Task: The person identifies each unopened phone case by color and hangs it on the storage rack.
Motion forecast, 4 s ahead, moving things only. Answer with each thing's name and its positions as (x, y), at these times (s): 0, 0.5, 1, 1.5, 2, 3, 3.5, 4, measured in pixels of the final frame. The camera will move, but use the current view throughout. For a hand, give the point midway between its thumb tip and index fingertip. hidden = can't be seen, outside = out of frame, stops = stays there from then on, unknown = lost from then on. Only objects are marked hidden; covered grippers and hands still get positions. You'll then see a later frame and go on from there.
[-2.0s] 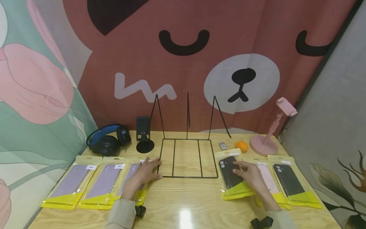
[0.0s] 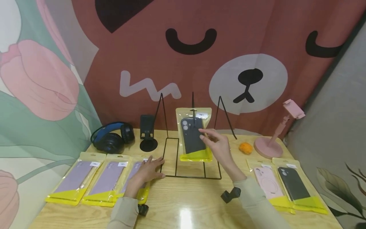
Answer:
black phone case in yellow pouch: (194, 135) (194, 122) (193, 117) stops
pink phone case in yellow pouch: (270, 183) (270, 183) (270, 183) (270, 183) (269, 183) (250, 175) (242, 173) (239, 164)
right hand: (202, 134) (201, 121) (210, 129) (262, 172) (268, 186) (257, 175) (254, 179) (252, 168)

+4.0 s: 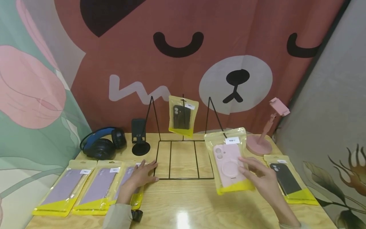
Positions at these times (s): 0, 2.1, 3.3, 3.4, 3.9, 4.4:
pink phone case in yellow pouch: (229, 162) (210, 124) stops
black phone case in yellow pouch: (287, 179) (285, 180) (282, 178) (279, 178) (262, 181) (224, 177)
right hand: (242, 166) (291, 186) (288, 177) (286, 177) (265, 179) (234, 182)

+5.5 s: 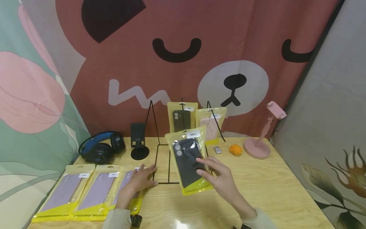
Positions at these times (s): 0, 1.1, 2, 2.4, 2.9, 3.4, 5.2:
black phone case in yellow pouch: (190, 161) (184, 137) (185, 131) stops
right hand: (199, 168) (191, 144) (202, 150) (210, 167) (210, 174) stops

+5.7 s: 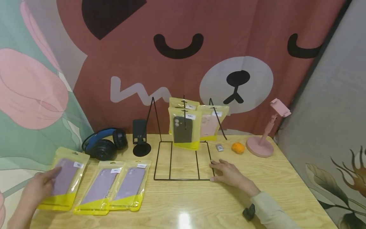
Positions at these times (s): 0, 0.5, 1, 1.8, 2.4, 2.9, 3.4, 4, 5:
purple phone case in yellow pouch: (64, 179) (77, 159) (111, 163) (133, 167) (136, 164) (143, 149) (148, 135) (152, 127) (154, 123)
left hand: (55, 174) (64, 158) (99, 165) (123, 167) (127, 163) (135, 148) (141, 135) (146, 129) (106, 170)

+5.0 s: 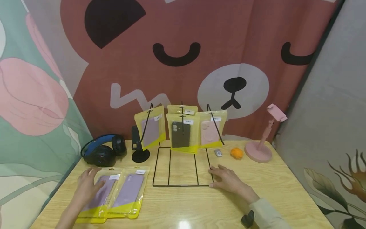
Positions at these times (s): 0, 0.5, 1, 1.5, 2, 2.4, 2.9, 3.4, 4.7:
purple phone case in yellow pouch: (100, 194) (100, 192) (101, 192) (99, 186) (99, 167) (113, 166) (130, 170) (131, 169) (146, 138)
left hand: (104, 176) (102, 190) (102, 190) (95, 181) (90, 168) (101, 170) (120, 172) (124, 168) (140, 141)

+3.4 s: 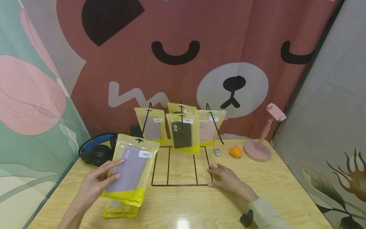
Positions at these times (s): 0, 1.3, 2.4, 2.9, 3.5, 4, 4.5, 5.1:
purple phone case in yellow pouch: (130, 170) (146, 138) (150, 134) stops
purple phone case in yellow pouch: (126, 197) (126, 197) (126, 197) (130, 192) (128, 190) (120, 183) (124, 178) (132, 178)
left hand: (123, 168) (138, 141) (127, 184) (133, 184) (128, 181) (113, 178) (114, 174) (123, 174)

